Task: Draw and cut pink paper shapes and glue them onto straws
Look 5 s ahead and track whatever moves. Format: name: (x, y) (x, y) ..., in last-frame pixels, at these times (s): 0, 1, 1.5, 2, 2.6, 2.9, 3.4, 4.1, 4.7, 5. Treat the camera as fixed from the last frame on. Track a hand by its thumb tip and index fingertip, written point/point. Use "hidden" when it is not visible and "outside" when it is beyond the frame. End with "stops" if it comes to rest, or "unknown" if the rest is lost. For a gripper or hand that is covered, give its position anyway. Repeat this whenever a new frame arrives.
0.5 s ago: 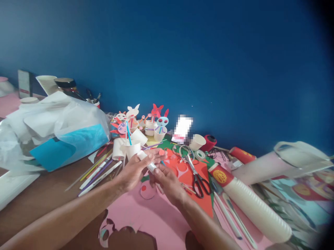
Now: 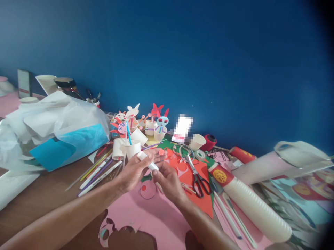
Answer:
small white glue bottle: (148, 161) (147, 161) (146, 163) (148, 164) (151, 165) (155, 166) (152, 169) (177, 150) hidden hidden
right hand: (154, 170)/(153, 173) (156, 167)/(152, 176) (155, 169)/(152, 173) (166, 160)/(163, 162) (167, 160)/(165, 156) (162, 167)/(159, 161) (158, 174)/(152, 170) (186, 152)/(182, 147) (173, 155)/(170, 153) (167, 159)/(166, 161)

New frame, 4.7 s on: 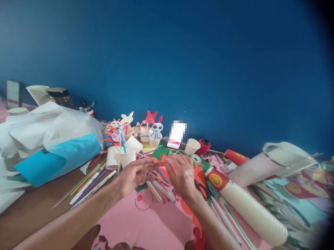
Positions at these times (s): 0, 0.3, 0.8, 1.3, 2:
left hand: (149, 168)/(156, 161) (152, 168)/(158, 161) (155, 170)/(163, 163) (151, 165)/(157, 163) (139, 187)/(137, 194)
right hand: (168, 162)/(165, 160) (162, 166)/(161, 168) (161, 166)/(162, 168) (165, 165)/(164, 170) (155, 182)/(155, 186)

